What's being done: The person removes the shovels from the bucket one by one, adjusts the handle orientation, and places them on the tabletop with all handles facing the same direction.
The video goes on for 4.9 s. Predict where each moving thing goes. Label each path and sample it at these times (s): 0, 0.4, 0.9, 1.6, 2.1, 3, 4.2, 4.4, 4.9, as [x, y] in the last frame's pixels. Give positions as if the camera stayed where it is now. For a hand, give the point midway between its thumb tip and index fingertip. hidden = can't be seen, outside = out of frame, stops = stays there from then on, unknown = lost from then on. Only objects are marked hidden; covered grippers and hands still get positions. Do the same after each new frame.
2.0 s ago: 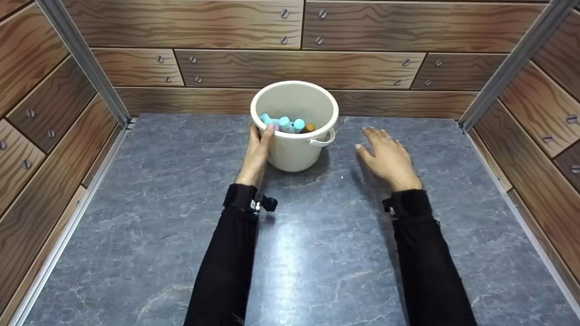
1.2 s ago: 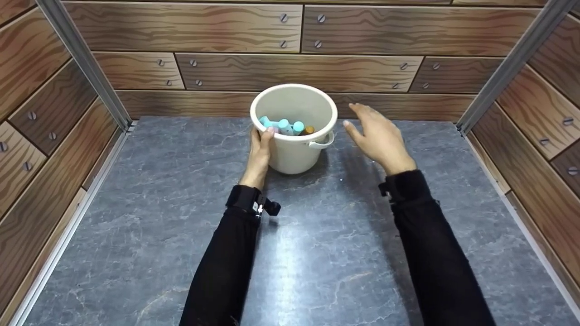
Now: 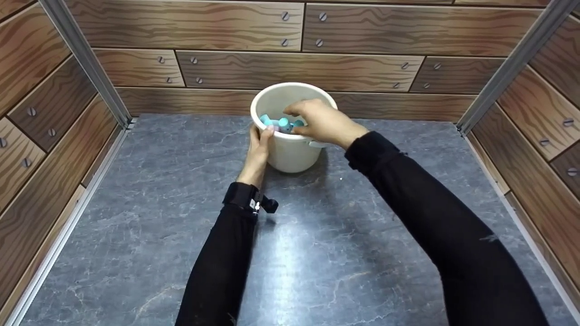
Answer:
light blue toy shovel: [284, 125] [283, 124] [295, 121] [311, 95] [321, 87] [389, 65] [405, 94] [406, 97] [410, 107]
right hand: [297, 129] [290, 133] [300, 119] [328, 76] [342, 66] [410, 42] [423, 83] [422, 88] [423, 102]

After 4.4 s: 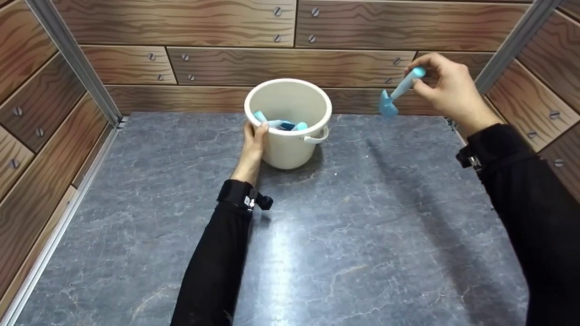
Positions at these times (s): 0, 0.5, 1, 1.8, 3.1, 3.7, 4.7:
light blue toy shovel: [399, 91] [402, 103] [410, 111] [417, 124] [417, 129] stops
right hand: [415, 82] [416, 97] [419, 107] [426, 121] [424, 140] [424, 148] [420, 147]

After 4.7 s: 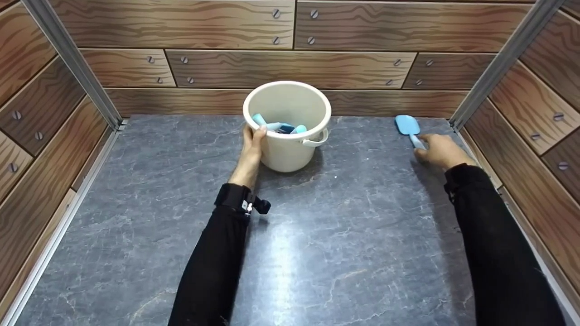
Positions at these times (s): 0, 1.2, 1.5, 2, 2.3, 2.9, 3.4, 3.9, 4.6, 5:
right hand: [421, 149] [377, 126] [366, 123] [343, 116] [330, 114] [308, 118] [301, 128] [302, 136] [304, 137] [300, 130]

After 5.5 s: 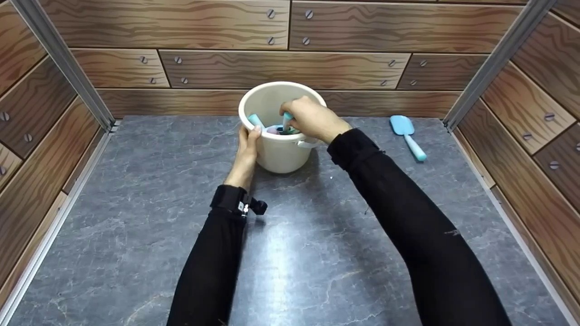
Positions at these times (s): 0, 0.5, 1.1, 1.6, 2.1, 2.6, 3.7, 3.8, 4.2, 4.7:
light blue toy shovel: [286, 123] [289, 120] [296, 115] [295, 109] [296, 95] [300, 90] [327, 80] [331, 80] [342, 85] [351, 95]
right hand: [293, 126] [297, 120] [306, 111] [308, 105] [314, 94] [320, 90] [350, 82] [352, 82] [364, 87] [372, 97]

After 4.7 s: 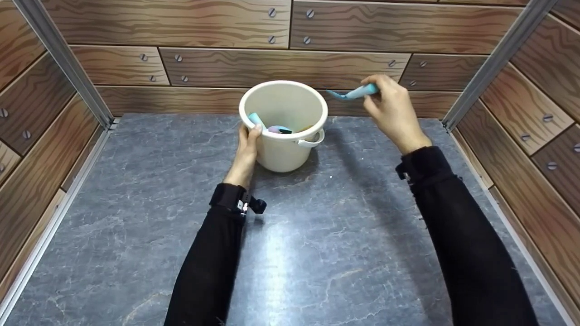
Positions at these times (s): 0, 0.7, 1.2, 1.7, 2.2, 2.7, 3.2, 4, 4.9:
light blue toy shovel: [352, 94] [365, 106] [377, 112] [386, 119] [390, 125] [389, 126] [384, 128] [381, 134] [380, 135]
right hand: [372, 96] [384, 107] [394, 114] [403, 120] [407, 125] [403, 129] [396, 136] [389, 152] [387, 150]

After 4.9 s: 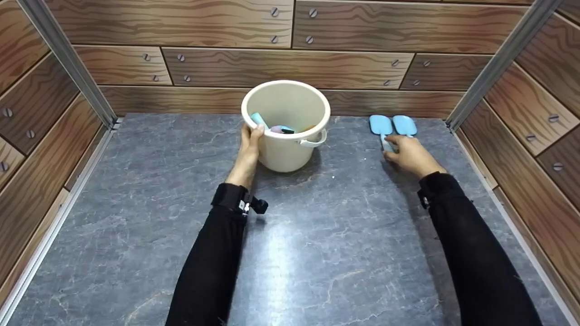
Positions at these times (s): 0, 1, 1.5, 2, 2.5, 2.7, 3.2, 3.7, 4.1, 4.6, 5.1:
right hand: [389, 151] [380, 129] [372, 121] [356, 113] [339, 111] [330, 111] [311, 115] [296, 122] [291, 128] [284, 133] [282, 135]

